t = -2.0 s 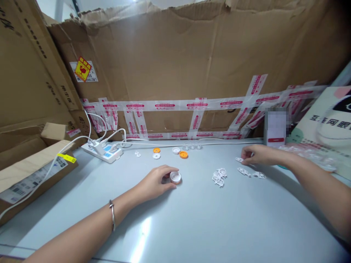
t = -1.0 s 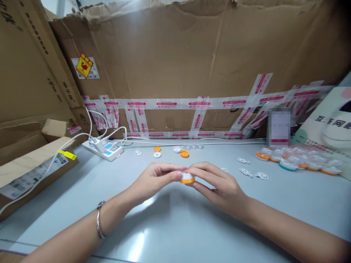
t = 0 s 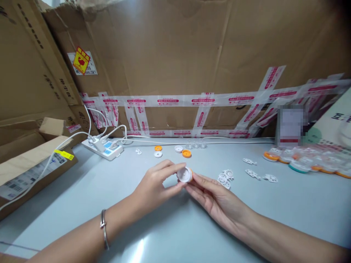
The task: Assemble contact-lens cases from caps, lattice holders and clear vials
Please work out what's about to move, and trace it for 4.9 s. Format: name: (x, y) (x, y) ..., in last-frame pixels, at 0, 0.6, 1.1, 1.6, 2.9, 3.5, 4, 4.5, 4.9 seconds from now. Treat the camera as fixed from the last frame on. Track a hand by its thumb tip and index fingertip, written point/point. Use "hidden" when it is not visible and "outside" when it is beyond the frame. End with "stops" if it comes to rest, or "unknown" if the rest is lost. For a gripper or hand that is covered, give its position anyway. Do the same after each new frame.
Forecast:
orange round cap: (190, 175) (189, 175) (189, 173) (189, 174) (186, 177) (186, 178) (186, 181) (190, 191) (190, 190)
white round cap insert: (185, 175) (185, 177) (177, 167) (174, 182) stops
left hand: (184, 182)/(188, 167) (184, 185)/(187, 173) (175, 175)/(177, 165) (180, 175)/(182, 168) (182, 181)/(184, 183) (185, 183)/(187, 173) (183, 185)/(189, 176) (188, 197)/(197, 184) (189, 198)/(197, 184)
right hand: (192, 174)/(186, 171) (191, 173)/(184, 175) (193, 168)/(190, 168) (193, 171)/(189, 169) (191, 177)/(187, 174) (191, 175)/(185, 174) (190, 174)/(184, 176) (190, 175)/(184, 191) (191, 171)/(183, 194)

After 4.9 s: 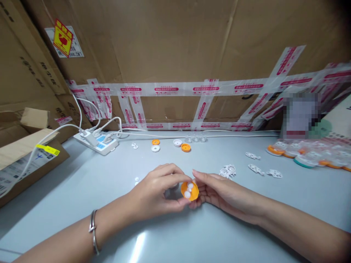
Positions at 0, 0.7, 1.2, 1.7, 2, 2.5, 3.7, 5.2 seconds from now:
orange round cap: (190, 191) (188, 188) (187, 188) (187, 187) (186, 184) (186, 180) stops
left hand: (188, 200)/(198, 184) (186, 195)/(194, 183) (184, 194)/(195, 183) (183, 193)/(194, 182) (183, 192)/(192, 180) (180, 187)/(188, 170) (182, 181)/(180, 182) (178, 179)/(192, 182)
right hand: (192, 169)/(182, 195) (193, 169)/(183, 192) (192, 171)/(185, 191) (194, 169)/(191, 186) (193, 175)/(188, 182) (189, 175)/(183, 174) (187, 181)/(186, 179) (190, 180)/(184, 177)

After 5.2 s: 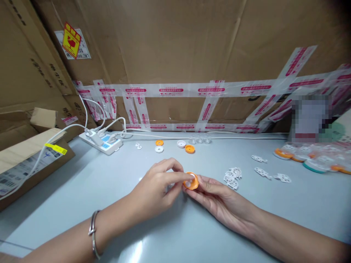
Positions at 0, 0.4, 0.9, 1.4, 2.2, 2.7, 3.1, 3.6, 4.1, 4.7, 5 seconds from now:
orange round cap: (191, 181) (195, 173) (197, 172) (196, 174) (197, 177) (195, 180) (195, 181) (194, 176) (195, 178) (192, 182) hidden
white round cap insert: hidden (176, 182) (187, 172) (189, 174) (193, 178) (192, 181) (191, 181) (189, 174) (190, 178) (187, 178) (183, 183)
left hand: (183, 181)/(198, 184) (176, 192)/(185, 176) (188, 180)/(186, 168) (185, 181)/(189, 171) (186, 180)/(195, 183) (185, 182)/(192, 187) (183, 185)/(196, 181) (187, 181)/(191, 168) (185, 184)/(197, 178) (188, 186)/(193, 174) (184, 191)/(189, 180)
right hand: (195, 182)/(189, 179) (198, 173)/(194, 169) (200, 170)/(197, 168) (200, 173)/(197, 172) (199, 175)/(197, 177) (196, 179)/(194, 181) (197, 177)/(193, 179) (197, 175)/(193, 174) (196, 177)/(191, 179) (193, 180)/(186, 181) (188, 184)/(188, 190)

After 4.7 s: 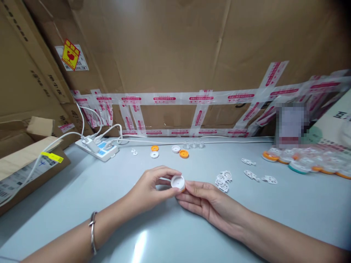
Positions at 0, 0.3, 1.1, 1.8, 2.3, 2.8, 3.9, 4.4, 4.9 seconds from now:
orange round cap: (183, 186) hidden hidden hidden (174, 187) stops
white round cap insert: (178, 183) (174, 187) (171, 181) (172, 182) stops
white lattice holder stem: (248, 162) (248, 162) (248, 161) (184, 180) (181, 181) (180, 182) (179, 181) (179, 181) (183, 182)
white lattice basket flap: hidden hidden hidden hidden hidden hidden (222, 176) (213, 155) (194, 178)
white lattice basket flap: hidden hidden hidden hidden (225, 191) (225, 191) (219, 189) (222, 213) (222, 213)
left hand: (179, 190)/(184, 178) (175, 195)/(181, 184) (170, 187)/(176, 186) (179, 186)/(184, 185) (172, 180)/(176, 183) (172, 180)/(175, 183) (171, 179)/(175, 182) (171, 178)/(174, 182) (175, 184)/(177, 183)
right hand: (183, 184)/(178, 186) (178, 188)/(180, 194) (242, 160)/(247, 161) (186, 177)/(192, 181) (211, 165)/(216, 167) (221, 188)/(215, 182) (223, 175)/(219, 177) (212, 159)/(207, 156) (193, 183)/(189, 171)

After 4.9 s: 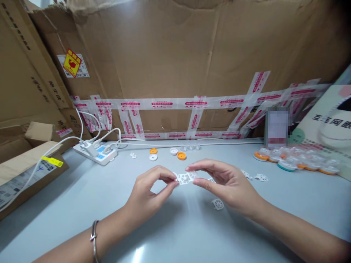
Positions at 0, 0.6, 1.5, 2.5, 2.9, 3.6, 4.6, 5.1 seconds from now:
white lattice holder stem: (183, 179) (183, 183) (182, 185) (178, 171) (174, 167) (181, 177) stops
white lattice basket flap: (192, 176) (186, 184) (184, 186) (178, 172) (175, 168) (181, 178) (183, 181) (183, 181)
white lattice basket flap: (218, 204) (218, 204) (218, 204) (218, 204) (220, 206) (195, 173) (185, 179) (184, 180)
left hand: (175, 182)/(177, 181) (178, 185)/(179, 185) (182, 184)/(178, 185) (171, 174)/(171, 176) (169, 171)/(168, 172) (175, 180)/(177, 181) (177, 183)/(178, 184) (177, 182)/(177, 185)
right hand: (192, 180)/(187, 170) (189, 190)/(183, 184) (195, 190)/(179, 187) (207, 156)/(207, 155) (229, 218)/(217, 208) (194, 175)/(190, 169) (185, 185)/(177, 172) (184, 185)/(176, 176)

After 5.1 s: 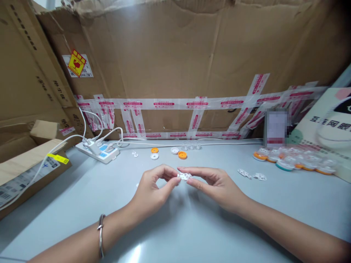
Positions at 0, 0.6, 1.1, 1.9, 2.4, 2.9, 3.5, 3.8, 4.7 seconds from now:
orange round cap: hidden hidden hidden hidden hidden hidden hidden (183, 178) (186, 188)
white round cap insert: hidden hidden hidden (174, 176) (186, 180) (186, 180) (184, 180) (185, 173) (187, 183)
white lattice holder stem: (184, 176) (185, 179) (186, 180) (189, 166) (190, 169) (188, 171) (186, 175) (190, 167) (189, 174)
white lattice basket flap: (184, 178) (186, 181) (187, 181) (190, 167) (190, 169) (189, 171) (187, 175) (191, 167) (190, 174)
white lattice basket flap: (186, 175) (188, 179) (188, 179) (190, 165) (191, 168) (189, 170) (187, 174) (191, 166) (190, 173)
left hand: (179, 178)/(179, 181) (183, 178)/(179, 182) (182, 177)/(174, 182) (179, 183)/(178, 176) (192, 190)/(187, 171) (191, 189)/(185, 176) (189, 188)/(185, 174) (187, 182)/(183, 167) (178, 183)/(187, 180)
right hand: (186, 182)/(178, 173) (191, 183)/(179, 177) (192, 186)/(186, 182) (190, 166)/(184, 163) (191, 169)/(190, 168) (189, 172)/(188, 173) (186, 176)/(187, 176) (190, 167)/(195, 168) (190, 173)/(191, 172)

